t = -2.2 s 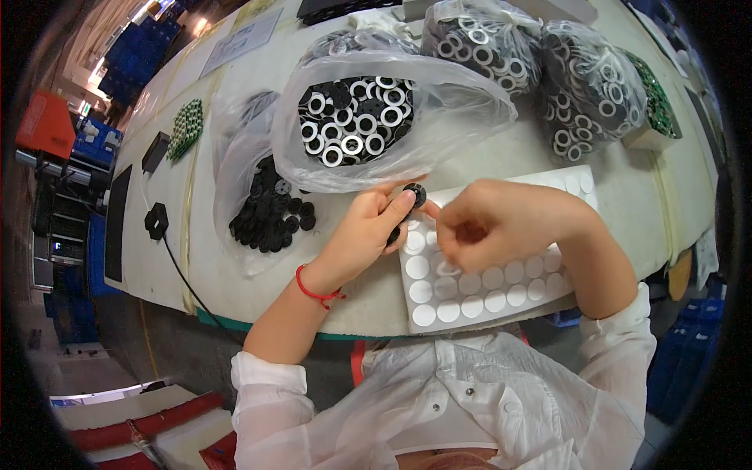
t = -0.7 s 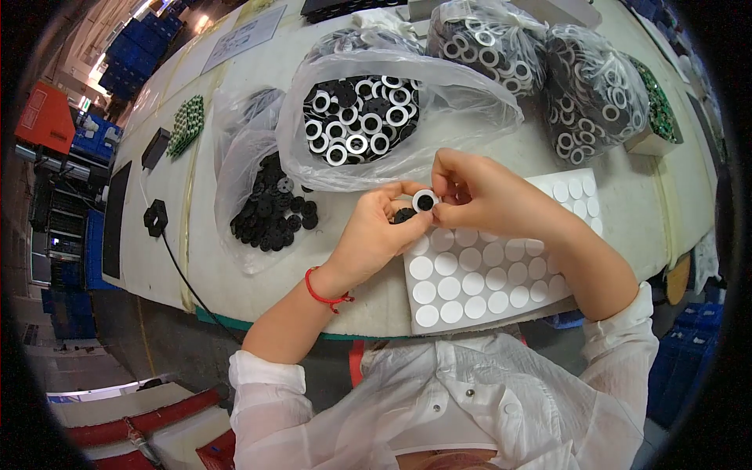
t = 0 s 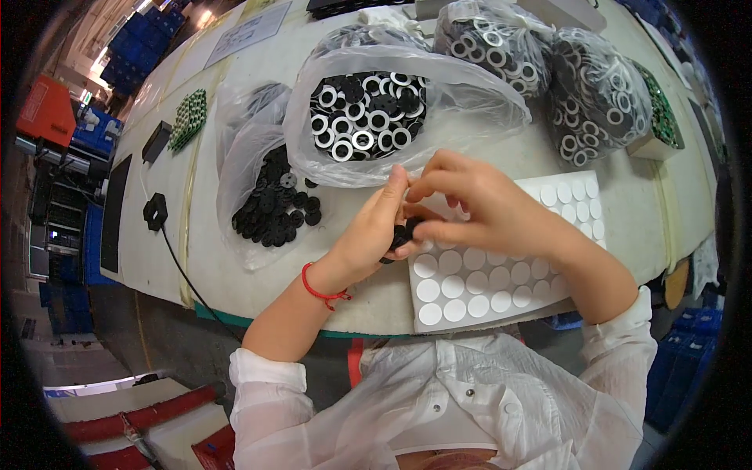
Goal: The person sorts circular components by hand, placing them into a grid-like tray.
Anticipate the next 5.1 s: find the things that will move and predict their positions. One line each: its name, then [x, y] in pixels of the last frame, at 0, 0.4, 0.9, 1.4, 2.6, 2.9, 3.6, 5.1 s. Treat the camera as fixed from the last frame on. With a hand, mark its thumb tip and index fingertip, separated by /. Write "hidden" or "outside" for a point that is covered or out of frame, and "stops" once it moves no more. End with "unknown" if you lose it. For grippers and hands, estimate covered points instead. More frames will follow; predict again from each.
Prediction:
black plastic disc: hidden [434, 226] [403, 188] [402, 188] [399, 173] [391, 162] [388, 158] [393, 172]
handful of black discs: [402, 235] [394, 245] [382, 223] [381, 227] [373, 222] [362, 220] [354, 217] [358, 229]
left hand: [397, 161]/[443, 195] [408, 169]/[452, 205] [402, 174]/[425, 181] [404, 173]/[423, 179] [397, 165]/[413, 169] [385, 156]/[404, 157] [380, 150]/[395, 152] [390, 171]/[403, 164]
right hand: [430, 223]/[421, 203] [429, 220]/[426, 213] [514, 170]/[514, 162] [499, 219]/[498, 211] [624, 233]/[626, 232] [573, 241]/[578, 234] [399, 236]/[402, 229] [571, 217]/[573, 199]

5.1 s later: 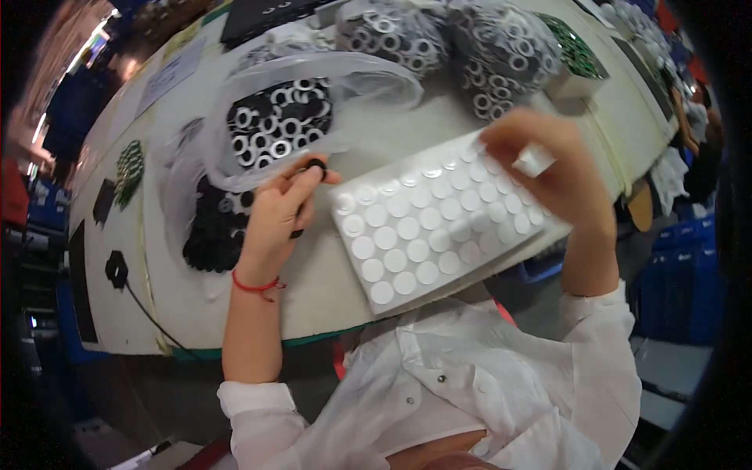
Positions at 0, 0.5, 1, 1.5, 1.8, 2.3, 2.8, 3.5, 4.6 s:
black plastic disc: [316, 169] [338, 180] [340, 180] [352, 182] [349, 182] [352, 186] [353, 188] [350, 189] hidden
handful of black discs: [296, 231] [306, 230] [315, 229] [325, 228] [326, 231] hidden hidden hidden hidden
left hand: [312, 169]/[325, 160] [341, 180]/[345, 174] [345, 182]/[351, 176] [333, 169]/[364, 190] [332, 172]/[363, 191] [346, 192]/[368, 182] [344, 194]/[366, 184] [356, 204]/[354, 183] [294, 165]/[358, 174]
right hand: [496, 162]/[491, 143] [373, 255]/[364, 251] [370, 246]/[366, 237] [354, 163]/[363, 161] [348, 171]/[364, 164] [352, 173]/[362, 165] [355, 174]/[361, 166] [354, 191]/[364, 176] [337, 241]/[332, 223]

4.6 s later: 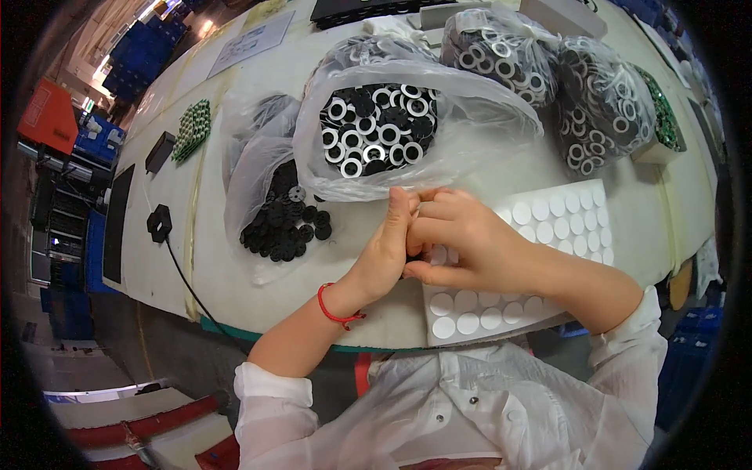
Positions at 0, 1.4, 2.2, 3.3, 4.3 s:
black plastic disc: hidden [425, 223] [441, 227] [443, 218] hidden
left hand: [390, 182]/[444, 198] [423, 196]/[449, 205] [453, 239]/[458, 226] [436, 223]/[457, 216] [448, 241]/[456, 231]
right hand: [415, 267]/[416, 249] [452, 235]/[452, 219] [482, 298]/[482, 292] [448, 206]/[454, 198] [445, 221]/[453, 210]

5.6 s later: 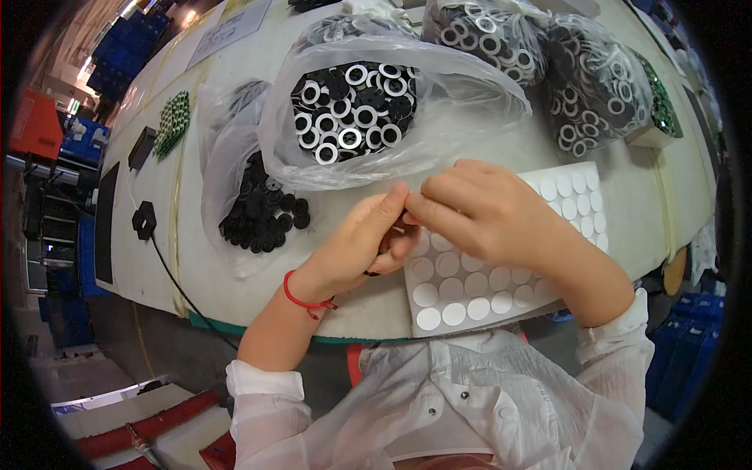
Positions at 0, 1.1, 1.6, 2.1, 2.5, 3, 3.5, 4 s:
black plastic disc: hidden hidden hidden hidden hidden [369, 252] [406, 203] [414, 184]
white ring sticker: hidden [439, 264] [429, 210] [416, 202] hidden hidden hidden hidden
left hand: [393, 178]/[424, 234] [418, 201]/[438, 203] [422, 210]/[447, 204] [424, 214]/[432, 193] [435, 232]/[428, 189] [369, 163]/[405, 179] [394, 186]/[428, 174] [401, 187]/[420, 184]
right hand: [435, 233]/[430, 212] [452, 269]/[452, 265] [434, 199]/[444, 191] [432, 203]/[440, 192] [423, 228]/[438, 216] [421, 230]/[403, 200] [416, 216]/[418, 199] [470, 225]/[476, 219]

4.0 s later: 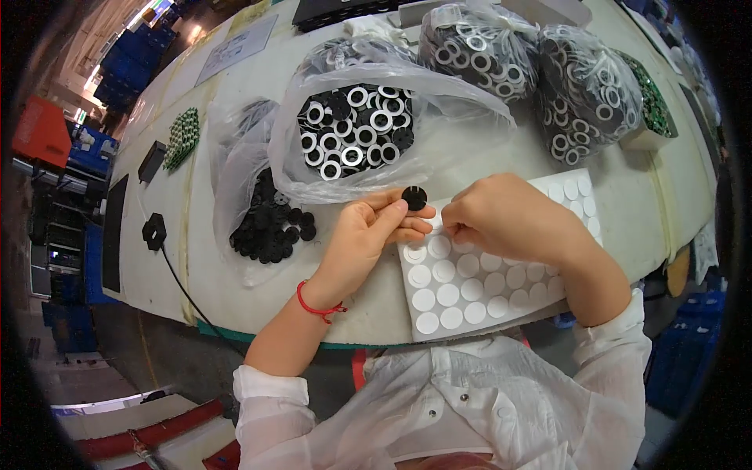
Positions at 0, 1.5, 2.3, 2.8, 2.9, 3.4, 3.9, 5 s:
black plastic disc: [414, 197] [425, 208] [418, 210] [432, 213] hidden hidden hidden hidden
left hand: [401, 200]/[419, 198] [423, 220]/[428, 206] [417, 219]/[422, 207] [438, 247]/[442, 226] [442, 241]/[443, 213] [326, 187]/[331, 192] [279, 181]/[274, 175] [300, 183]/[288, 172]
right hand: [467, 235]/[472, 229] [434, 204]/[442, 199] [433, 214]/[442, 201] [429, 209]/[441, 201] [432, 163]/[427, 155] [417, 284]/[414, 275] [311, 409]/[312, 397] [406, 36]/[399, 26]

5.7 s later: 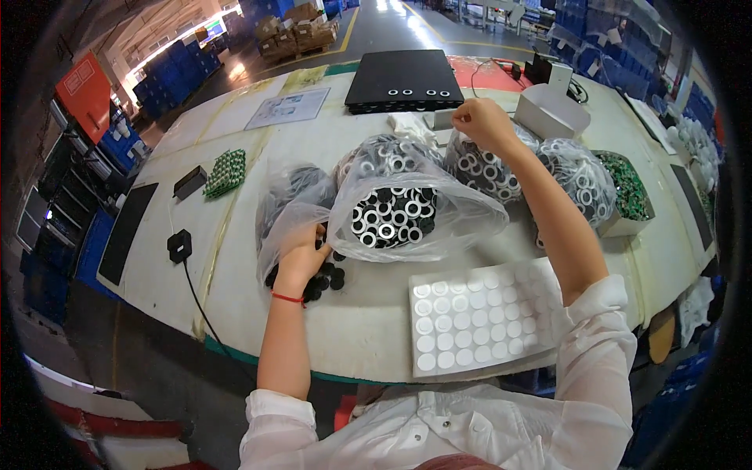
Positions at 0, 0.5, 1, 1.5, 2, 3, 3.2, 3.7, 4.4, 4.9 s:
black plastic disc: hidden hidden hidden hidden hidden hidden hidden [416, 300] [459, 257] [474, 248]
left hand: [331, 240]/[321, 231] [331, 242]/[321, 231] [331, 237]/[325, 234] [335, 237]/[326, 235] [334, 238]/[325, 235] [319, 235]/[310, 222] [349, 250]/[341, 246] [415, 303]/[403, 297] [455, 265]/[454, 267] [473, 256]/[465, 264]
right hand: [459, 123]/[460, 121] [465, 113]/[465, 110] [454, 125]/[457, 129] [416, 138]/[429, 145] [450, 114]/[452, 123] [647, 354]/[650, 359] [639, 352]/[643, 355] [524, 286]/[514, 272] [472, 272]/[476, 264] [497, 271]/[498, 267]

